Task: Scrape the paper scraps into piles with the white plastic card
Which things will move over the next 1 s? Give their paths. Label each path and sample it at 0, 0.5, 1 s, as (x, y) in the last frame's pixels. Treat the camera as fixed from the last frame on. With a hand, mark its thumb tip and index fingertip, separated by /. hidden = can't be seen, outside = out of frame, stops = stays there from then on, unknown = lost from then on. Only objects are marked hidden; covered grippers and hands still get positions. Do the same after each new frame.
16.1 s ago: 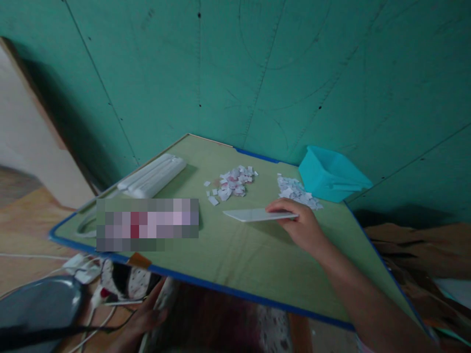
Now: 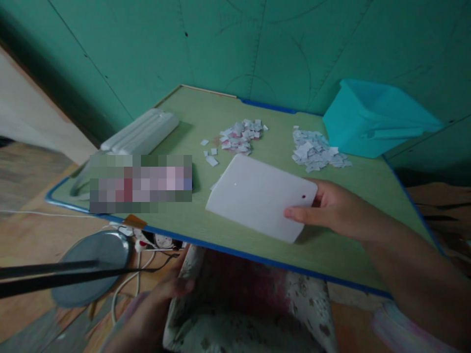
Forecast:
white plastic card: (261, 198) (285, 165) (283, 169)
left hand: (192, 278)/(198, 252) (186, 276)/(189, 246) unknown
right hand: (283, 214)/(271, 201) (294, 174)/(292, 167) (294, 178)/(292, 174)

